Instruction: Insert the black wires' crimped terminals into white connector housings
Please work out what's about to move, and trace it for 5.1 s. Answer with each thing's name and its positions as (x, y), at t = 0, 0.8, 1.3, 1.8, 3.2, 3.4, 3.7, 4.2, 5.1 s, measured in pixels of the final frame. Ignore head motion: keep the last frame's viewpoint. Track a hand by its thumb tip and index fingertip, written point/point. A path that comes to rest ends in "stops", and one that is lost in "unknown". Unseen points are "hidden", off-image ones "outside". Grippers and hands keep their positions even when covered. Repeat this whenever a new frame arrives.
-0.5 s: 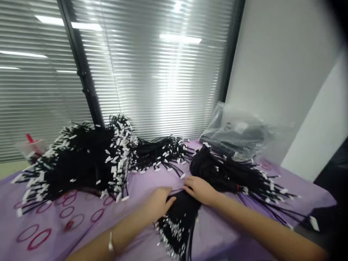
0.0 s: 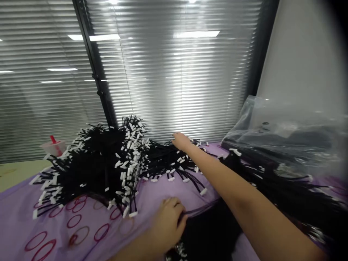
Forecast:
black wire harness with white connector housing: hidden (182, 149) (201, 112) (189, 185) (175, 181) (173, 180) (175, 181) (179, 203) (178, 204)
left hand: (185, 215)/(187, 214) (191, 218)/(180, 212) (183, 199)/(183, 198) (173, 206)/(177, 200) (154, 182)/(154, 185) (155, 183)/(155, 185) (158, 183)/(159, 186) (180, 207)/(181, 205) (180, 209)/(181, 209)
right hand: (171, 142)/(172, 137) (174, 152)/(175, 149) (197, 102)/(195, 103) (201, 180)/(201, 180) unknown

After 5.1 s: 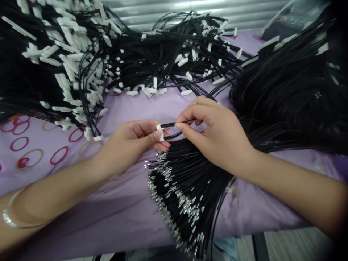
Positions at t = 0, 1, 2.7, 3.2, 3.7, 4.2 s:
black wire harness with white connector housing: (165, 128) (166, 131) (168, 121) (170, 122) (172, 123) (165, 124)
black wire with crimped terminal: hidden hidden hidden hidden (176, 150) (175, 132)
right hand: (181, 125)/(179, 128) (174, 127)/(172, 130) (171, 149)/(171, 147) (177, 144)/(174, 149) (175, 151)/(172, 155) (179, 134)/(173, 141)

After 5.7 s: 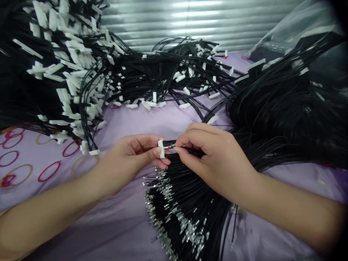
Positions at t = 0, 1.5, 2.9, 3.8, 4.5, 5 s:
black wire harness with white connector housing: (166, 145) (164, 134) (168, 145) (168, 147) stops
black wire with crimped terminal: (175, 147) (172, 146) (182, 150) (182, 152) (178, 154) (177, 156)
left hand: (169, 151)/(173, 151) (164, 140)/(166, 139) (168, 151)/(171, 150) (169, 153)/(172, 152) stops
right hand: (181, 148)/(180, 154) (188, 159)/(181, 156) (190, 151)/(187, 160) (189, 154)/(190, 165) (185, 155)/(182, 161) (182, 157)/(178, 162)

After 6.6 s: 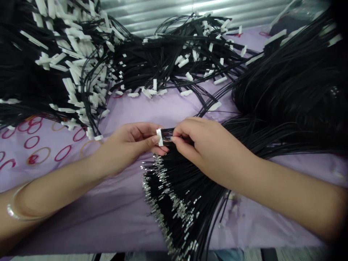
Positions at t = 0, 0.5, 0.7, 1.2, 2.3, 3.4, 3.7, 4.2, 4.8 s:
black wire with crimped terminal: (172, 140) (172, 139) (172, 138) (176, 141) (170, 135) (170, 133) (169, 135) stops
right hand: (175, 137)/(177, 143) (176, 136)/(177, 143) (176, 136)/(177, 143) (179, 143)/(174, 142) (171, 138)/(170, 135) (172, 132)/(176, 137) (172, 134)/(174, 139) (171, 135)/(169, 137) (170, 134)/(171, 137)

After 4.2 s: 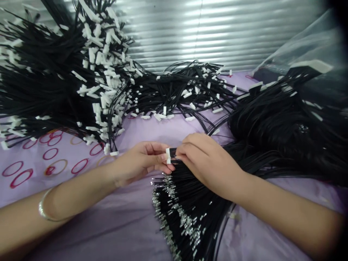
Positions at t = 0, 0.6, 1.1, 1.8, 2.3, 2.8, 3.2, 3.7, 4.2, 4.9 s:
black wire harness with white connector housing: (171, 154) (171, 153) (171, 152) (180, 145) (173, 155) (172, 155) (172, 156) (171, 158) (170, 159) (168, 160)
black wire with crimped terminal: hidden hidden hidden (180, 177) (180, 157) (181, 157) (180, 157) (178, 160) (178, 162) (175, 161)
left hand: (171, 157)/(175, 157) (171, 156)/(175, 156) (173, 154)/(176, 155) (172, 149)/(174, 147) (173, 159)/(177, 159) (172, 160)/(176, 160) (172, 159)/(175, 158) (174, 162)/(177, 161) (173, 164)/(178, 161) (174, 161)/(175, 162)
right hand: (180, 155)/(178, 156) (180, 154)/(180, 156) (179, 152)/(177, 154) (184, 179)/(187, 185) (183, 158)/(186, 162) (185, 158)/(186, 161) (184, 156)/(185, 160) (180, 159)/(180, 164) (180, 163)/(177, 163) (176, 160)/(176, 163)

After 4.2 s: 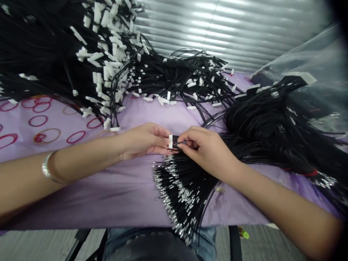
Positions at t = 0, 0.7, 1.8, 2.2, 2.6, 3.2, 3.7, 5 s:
black wire harness with white connector housing: (173, 140) (172, 140) (175, 134) (177, 134) (176, 135) (176, 135) (175, 135) (180, 127)
black wire with crimped terminal: hidden hidden (176, 144) (180, 144) (182, 142) (183, 142) (182, 139) hidden
left hand: (175, 143)/(180, 142) (179, 140)/(177, 143) (174, 136)/(176, 137) (174, 137)/(175, 137) (175, 140)/(179, 140) (175, 140)/(178, 139) (174, 140)/(178, 140) (175, 130)/(178, 127)
right hand: (181, 144)/(179, 144) (178, 141)/(176, 144) (181, 145)/(178, 145) (182, 146)/(185, 148) (187, 139)/(186, 143) (188, 142)/(187, 147) (186, 139)/(186, 145) (184, 149)/(180, 149)

